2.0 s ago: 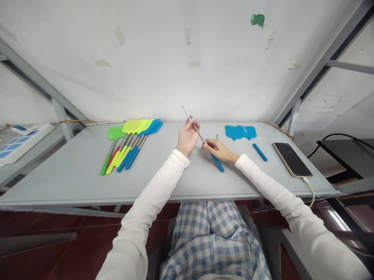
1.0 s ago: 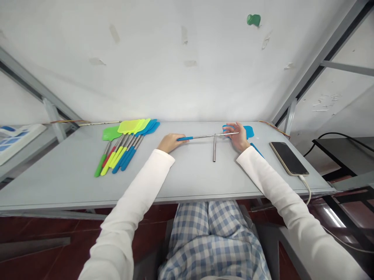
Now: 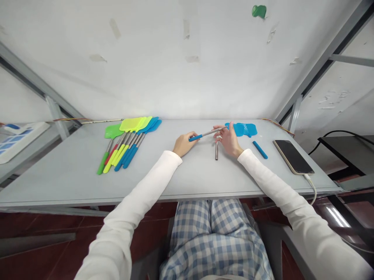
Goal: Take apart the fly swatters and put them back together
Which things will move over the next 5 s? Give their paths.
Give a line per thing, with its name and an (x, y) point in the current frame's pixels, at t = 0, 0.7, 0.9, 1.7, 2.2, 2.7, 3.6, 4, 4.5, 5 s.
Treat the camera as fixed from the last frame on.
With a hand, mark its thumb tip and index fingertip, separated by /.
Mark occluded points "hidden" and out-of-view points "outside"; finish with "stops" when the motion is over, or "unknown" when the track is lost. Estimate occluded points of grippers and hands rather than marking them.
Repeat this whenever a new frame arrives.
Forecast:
telescopic metal rod: (212, 132) (205, 117) (196, 129) (192, 138) (184, 146) (186, 157) (216, 142) (220, 140) (207, 137) (204, 147)
telescopic metal rod: (217, 149) (217, 149) (217, 149) (217, 149) (217, 149) (217, 149) (217, 149) (223, 142) (210, 138) (206, 147)
blue handle grip: (195, 138) (217, 137) (213, 138) (205, 141) (197, 145) (211, 158) (258, 150) (268, 149) stops
left hand: (199, 139)/(199, 139) (210, 145)/(214, 134) (199, 131)/(207, 129) (183, 122)/(180, 134) (179, 117)/(174, 128) (177, 111)/(171, 119) unknown
right hand: (232, 120)/(215, 128) (212, 133)/(214, 131) (209, 139)/(208, 136) (203, 143)/(204, 143) (195, 148)/(198, 145) (209, 147)/(209, 156) (249, 148)/(251, 146) (218, 141)/(219, 134) (211, 140)/(211, 133) (200, 148)/(198, 144)

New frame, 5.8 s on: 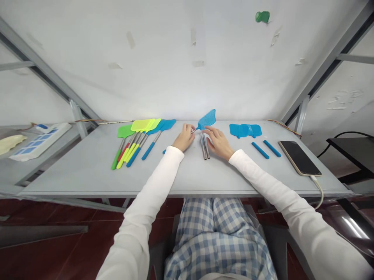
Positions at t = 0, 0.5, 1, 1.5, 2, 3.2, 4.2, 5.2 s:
blue swatter head: (207, 120) (221, 129) (225, 129) (226, 110) (228, 132) (231, 138) (242, 113) (234, 129)
telescopic metal rod: (193, 132) (197, 140) (199, 138) (222, 149) (214, 158) (221, 167) (228, 151) (212, 178)
blue handle grip: (165, 152) (175, 147) (176, 148) (215, 185) (196, 185) (207, 197) (209, 202) (180, 245)
left hand: (193, 134)/(195, 130) (207, 137)/(206, 137) (209, 136)/(209, 137) (224, 132)/(223, 136) (226, 137)/(222, 148) (232, 146)/(226, 155) (230, 142)/(224, 149) (231, 140)/(228, 149)
right hand: (208, 139)/(201, 133) (214, 135)/(209, 135) (218, 131)/(215, 131) (222, 124)/(219, 120) (222, 142)/(215, 133) (216, 118)/(220, 129) (238, 84)/(238, 102) (218, 100)/(225, 115)

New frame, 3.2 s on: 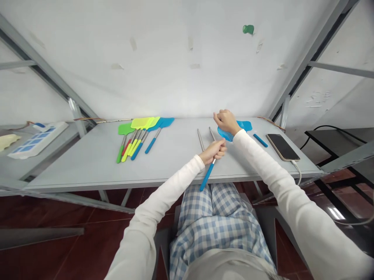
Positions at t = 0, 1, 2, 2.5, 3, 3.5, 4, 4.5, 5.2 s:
blue swatter head: (226, 131) (233, 109) (228, 123) (233, 113) (228, 121) (228, 112) (219, 100) (226, 97) (248, 95)
telescopic metal rod: (218, 152) (222, 138) (210, 160) (216, 151) (204, 155) (211, 152) (219, 146) (217, 138) (224, 165)
blue handle grip: (207, 177) (209, 178) (187, 208) (198, 199) (180, 193) (192, 198) (220, 184) (206, 177) (216, 208)
left hand: (226, 137)/(221, 145) (225, 133)/(220, 138) (225, 131)/(223, 139) (224, 131)/(224, 137) (226, 129)/(224, 135) (220, 127)/(218, 136) (224, 124)/(223, 132) (218, 143)/(218, 148) (231, 132)/(228, 144)
right hand: (212, 114)/(215, 124) (230, 85)/(230, 101) (214, 98)/(219, 111) (224, 84)/(224, 99) (213, 93)/(218, 107) (225, 85)/(222, 94) (221, 103)/(222, 110) (227, 98)/(226, 102) (245, 88)/(241, 100)

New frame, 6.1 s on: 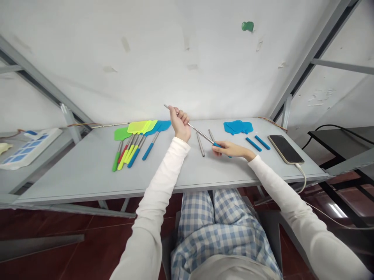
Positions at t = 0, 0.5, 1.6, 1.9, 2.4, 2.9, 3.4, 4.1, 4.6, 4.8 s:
telescopic metal rod: (200, 144) (200, 144) (200, 144) (200, 144) (200, 144) (200, 144) (205, 138) (204, 135) (198, 142) (198, 142)
telescopic metal rod: (212, 136) (212, 136) (212, 136) (212, 136) (212, 136) (212, 136) (212, 136) (208, 134) (204, 139) (205, 139)
telescopic metal rod: (190, 125) (200, 136) (220, 114) (224, 122) (224, 126) hidden hidden (206, 131) (201, 138) (201, 138)
blue handle grip: (217, 145) (230, 141) (211, 132) (214, 141) (202, 158) (190, 139) (228, 142) (240, 144) (248, 145) (248, 145)
left hand: (169, 103)/(179, 114) (173, 113)/(179, 122) (215, 138)/(214, 134) (220, 145)/(215, 147) (209, 154)/(206, 164) (192, 142)/(193, 138) (218, 145)/(208, 135) (211, 144)/(208, 134) (201, 151)/(197, 138) (198, 156)/(197, 141)
right hand: (213, 147)/(214, 154) (223, 137)/(231, 146) (215, 117)/(215, 122) (221, 108)/(225, 122) (222, 106)/(226, 113) (201, 135)/(200, 132) (224, 131)/(225, 132) (228, 129)/(236, 123) (219, 126)/(219, 122) (206, 129)/(205, 124)

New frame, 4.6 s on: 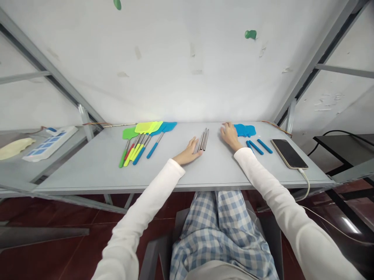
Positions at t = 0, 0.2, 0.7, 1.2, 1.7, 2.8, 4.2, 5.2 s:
telescopic metal rod: (200, 142) (200, 142) (202, 140) (203, 139) (203, 139) (205, 134) stops
telescopic metal rod: (204, 139) (204, 139) (204, 139) (205, 139) (205, 139) (209, 128) stops
blue swatter head: (168, 127) (168, 127) (168, 127) (168, 127) (168, 127) (209, 120) (214, 121) (217, 120)
metal rod with blue grip: (155, 145) (155, 145) (155, 145) (155, 145) (155, 145) (184, 140) (212, 144) (218, 150)
left hand: (203, 151)/(200, 139) (200, 156)/(200, 142) (205, 152)/(207, 138) (207, 151)/(211, 143) (202, 144)/(206, 137) (196, 133)/(197, 129) (214, 127)/(216, 130) (222, 130)/(221, 136)
right hand: (222, 128)/(223, 124) (209, 131)/(208, 126) (207, 133)/(204, 129) (214, 129)/(211, 129) (206, 131)/(206, 127) (205, 129)/(212, 116) (221, 126)/(217, 121) (217, 120)/(214, 127)

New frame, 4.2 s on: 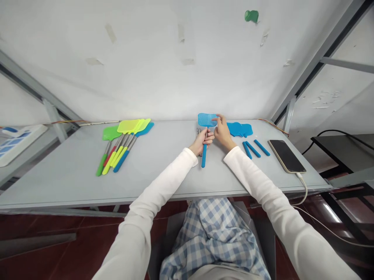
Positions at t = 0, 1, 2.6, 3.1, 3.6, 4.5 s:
blue swatter head: (207, 121) (211, 119) (213, 119) (208, 121) (211, 114) (224, 126)
metal rod with blue grip: (205, 148) (212, 155) (213, 155) (213, 156) (213, 159) (206, 152)
left hand: (208, 127)/(209, 131) (217, 131)/(216, 138) (217, 132)/(218, 137) (216, 135)/(215, 139) (217, 135)/(217, 140) (199, 126)/(198, 136)
right hand: (216, 126)/(211, 120) (212, 119)/(207, 127) (220, 117)/(214, 127) (203, 128)/(217, 116) (213, 121)/(211, 126) (225, 127)/(224, 134)

